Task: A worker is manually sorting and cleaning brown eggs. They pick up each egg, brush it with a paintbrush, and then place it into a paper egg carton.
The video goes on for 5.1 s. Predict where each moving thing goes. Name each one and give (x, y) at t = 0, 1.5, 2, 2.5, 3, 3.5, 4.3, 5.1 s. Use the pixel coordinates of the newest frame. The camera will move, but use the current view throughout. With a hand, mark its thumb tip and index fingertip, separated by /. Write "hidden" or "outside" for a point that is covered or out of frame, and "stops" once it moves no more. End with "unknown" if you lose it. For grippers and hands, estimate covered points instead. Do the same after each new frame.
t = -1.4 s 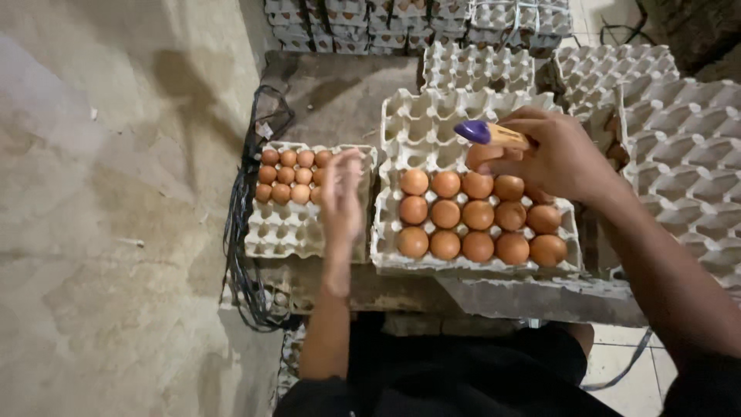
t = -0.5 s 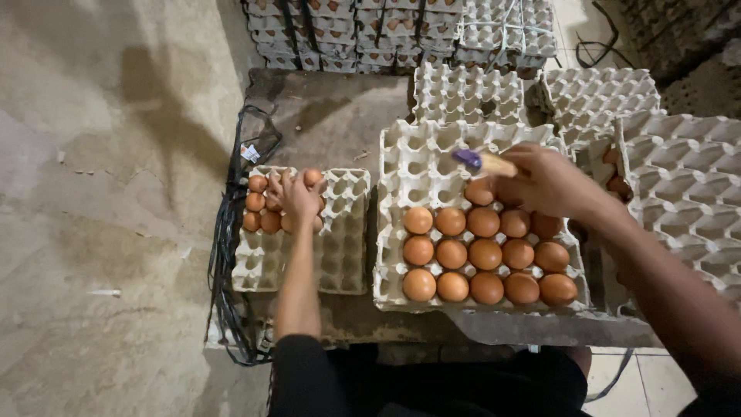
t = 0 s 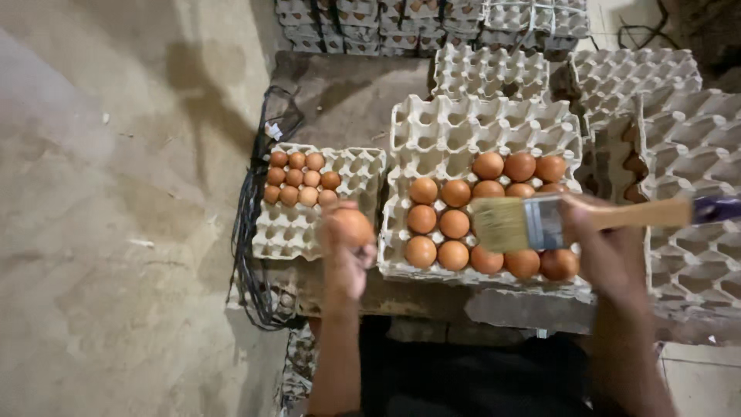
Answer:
wooden paintbrush with purple tip: (591, 217) (486, 225) (457, 150) (468, 148) (588, 217) (563, 227) (580, 203) (437, 119)
brown egg: (350, 228) (447, 205) (457, 162) stops
brown egg: (330, 180) (330, 180) (329, 178) (331, 177) (316, 216) (427, 235) (415, 206) (410, 145)
left hand: (335, 225)/(356, 219) (424, 205)/(447, 176) (341, 184)/(323, 171) (343, 187)/(329, 175) (292, 220)/(323, 211) (410, 230)/(434, 216) (402, 201)/(415, 184) (364, 143)/(367, 118)
right hand: (569, 210)/(557, 195) (461, 252)/(451, 199) (467, 172)/(453, 150) (477, 175)/(457, 139) (564, 214)/(538, 209) (506, 214)/(514, 196) (524, 189)/(519, 181) (430, 174)/(438, 149)

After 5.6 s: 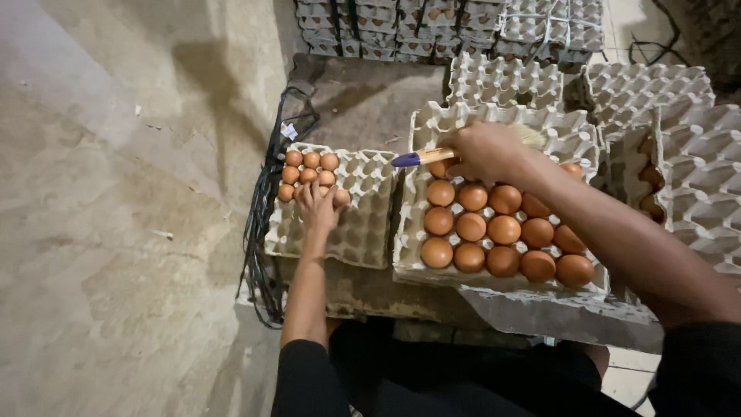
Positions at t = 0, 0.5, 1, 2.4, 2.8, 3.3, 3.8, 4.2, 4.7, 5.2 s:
wooden paintbrush with purple tip: (442, 154) (572, 124) (598, 198) (621, 143) (571, 113) (567, 116) (631, 92) (613, 192) (593, 213) (624, 194)
brown egg: (340, 197) (334, 178) (469, 208) (571, 169) (573, 141) (563, 146) stops
brown egg: (322, 195) (322, 195) (322, 195) (322, 195) (321, 195) (320, 194) (313, 179) (409, 202) (459, 206) (457, 212)
left hand: (348, 212)/(339, 190) (324, 186)/(329, 176) (453, 203)/(467, 182) (545, 162)/(531, 123) (329, 174)/(319, 158) (331, 200)/(316, 185) (316, 187)/(300, 181) (412, 207)/(413, 184) (462, 204)/(461, 180) (454, 217)/(463, 195)
right hand: (450, 182)/(449, 164) (545, 127)/(527, 111) (541, 190)/(556, 168) (567, 193)/(565, 157) (577, 155)/(593, 143) (560, 142)/(590, 147) (602, 127)/(614, 140) (579, 201)/(580, 183) (552, 213)/(574, 194) (585, 181)/(594, 168)

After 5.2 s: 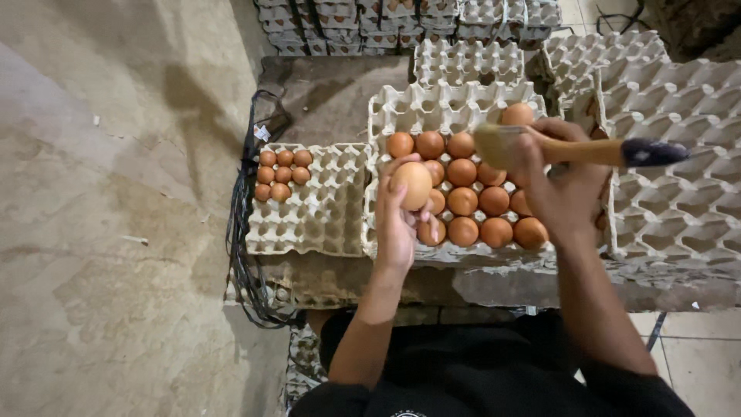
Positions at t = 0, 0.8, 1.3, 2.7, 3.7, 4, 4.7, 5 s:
wooden paintbrush with purple tip: (562, 151) (468, 98) (494, 93) (543, 148) (491, 134) (461, 113) stops
brown egg: (411, 185) (435, 130) (492, 114) stops
brown egg: (280, 192) (280, 192) (277, 191) (408, 174) (422, 146) (414, 122) (460, 116) (459, 120)
left hand: (407, 189)/(417, 169) (399, 137)/(413, 107) (289, 189)/(268, 183) (401, 161)/(414, 149) (414, 148)/(407, 116) (395, 118)/(408, 84) (320, 177)/(301, 168) (312, 182)/(296, 172)
right hand: (524, 142)/(534, 130) (464, 143)/(462, 132) (506, 115)/(514, 117) (501, 150)/(516, 147) (485, 135)/(452, 124) (426, 155)/(432, 114) (467, 127)/(460, 114) (470, 129)/(458, 117)

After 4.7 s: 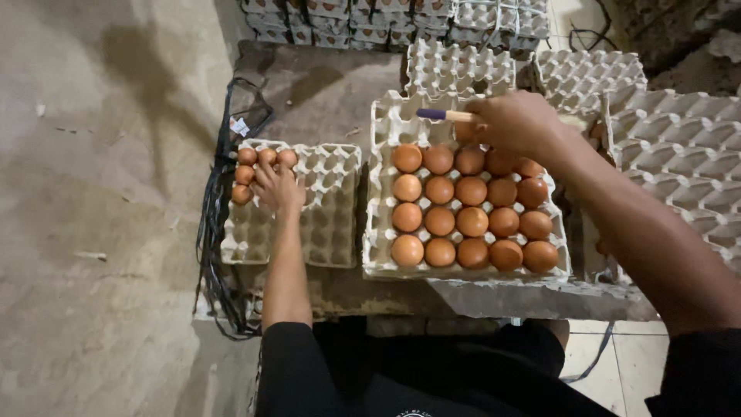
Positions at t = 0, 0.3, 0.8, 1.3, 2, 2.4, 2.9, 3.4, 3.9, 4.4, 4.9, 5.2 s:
wooden paintbrush with purple tip: (465, 117) (466, 122) (584, 121) (579, 174) (568, 165) (516, 160) (433, 110) (430, 127) (469, 129) (552, 163) (563, 175) (551, 179)
brown egg: (286, 178) (286, 176) (286, 163) (425, 199) (432, 203) (431, 181) (434, 126) (435, 136) (439, 129) stops
brown egg: (286, 158) (286, 158) (286, 158) (286, 158) (286, 158) (286, 158) (286, 158) (289, 160) (285, 154) (346, 169) (436, 183) (444, 181)
left hand: (308, 181)/(286, 170) (297, 185)/(280, 173) (276, 165)/(291, 153) (402, 184)/(418, 163) (421, 198)/(405, 160) (393, 159)/(424, 128) (333, 132)/(314, 102) (304, 167)/(283, 143) (296, 160)/(281, 153) (346, 164)/(351, 161) (432, 183)/(435, 158) (443, 179)/(441, 148)
right hand: (475, 142)/(467, 127) (478, 144)/(465, 130) (568, 113)/(540, 128) (515, 174)/(526, 147) (526, 159)/(533, 148) (470, 183)/(466, 161) (436, 135)/(427, 101) (444, 149)/(432, 131) (474, 150)/(457, 120) (544, 157)/(531, 165) (519, 169)/(522, 154) (523, 171)/(522, 154)

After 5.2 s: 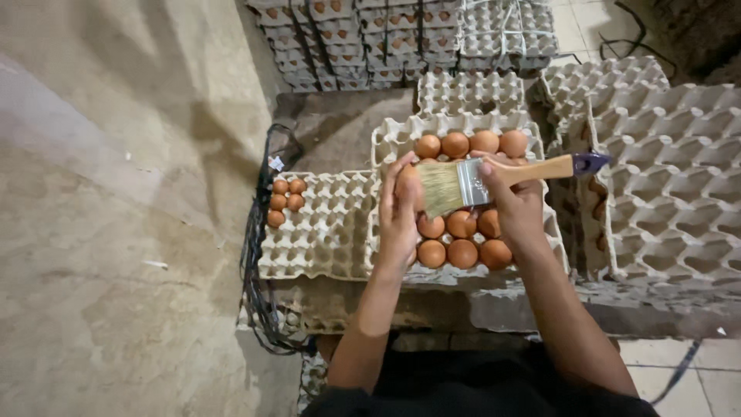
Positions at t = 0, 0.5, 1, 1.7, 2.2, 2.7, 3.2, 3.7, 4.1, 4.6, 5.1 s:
wooden paintbrush with purple tip: (509, 175) (527, 172) (492, 152) (380, 125) (395, 142) (455, 106) (514, 175) (531, 184) (543, 184) (592, 162) (500, 177)
brown egg: (410, 185) (402, 184) (412, 178) (376, 140) (397, 150) stops
brown egg: (276, 218) (276, 218) (276, 218) (276, 218) (272, 220) (254, 212) (393, 190) (420, 195) (420, 196) (445, 229) (471, 191)
left hand: (409, 183)/(408, 159) (383, 179)/(395, 161) (404, 184)/(397, 156) (296, 160)/(299, 154) (285, 220)/(267, 219) (253, 213)/(252, 217) (388, 192)/(391, 185) (412, 189)/(417, 172) (431, 199)/(407, 179) (430, 212)/(454, 202) (441, 184)/(464, 167)
right hand: (482, 171)/(483, 156) (490, 164)/(494, 153) (461, 166)/(447, 158) (393, 160)/(383, 134) (406, 160)/(396, 151) (436, 146)/(464, 152) (475, 180)/(481, 150) (482, 182)/(495, 160) (494, 179)/(508, 161) (542, 170)/(543, 155) (484, 206)/(478, 192)

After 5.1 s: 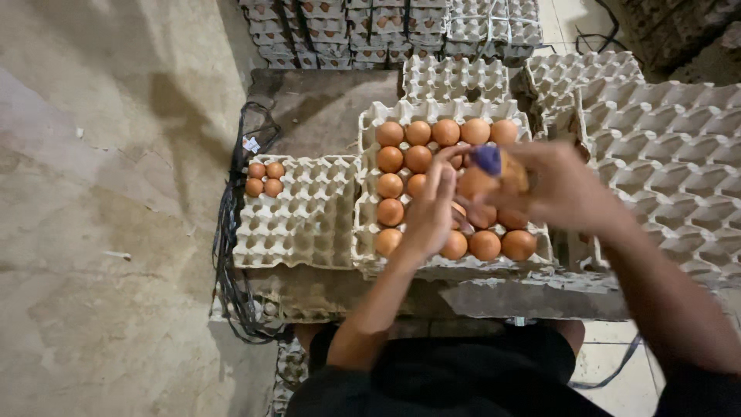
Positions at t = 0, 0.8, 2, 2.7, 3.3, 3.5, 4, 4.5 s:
wooden paintbrush with purple tip: (506, 171) (509, 95) (581, 119) (551, 187) (557, 190) (552, 184) (482, 148) (485, 69)
brown egg: (476, 184) (508, 112) (504, 108) (504, 108) (504, 108) (504, 108) (504, 108) hidden
brown egg: (273, 186) (273, 186) (266, 193) (424, 189) (424, 191) (415, 184) (442, 165) (481, 95)
left hand: (447, 176)/(466, 159) (282, 208)/(273, 211) (249, 203)/(269, 187) (433, 196)/(409, 166) (407, 177)/(417, 170) (428, 191)/(392, 162) (454, 190)/(431, 142) (279, 143)/(266, 149)
right hand: (487, 201)/(482, 185) (505, 121)/(526, 116) (555, 118)/(542, 110) (503, 189)/(517, 161) (523, 186)/(533, 156) (508, 180)/(523, 158) (446, 193)/(457, 165) (486, 106)/(498, 85)

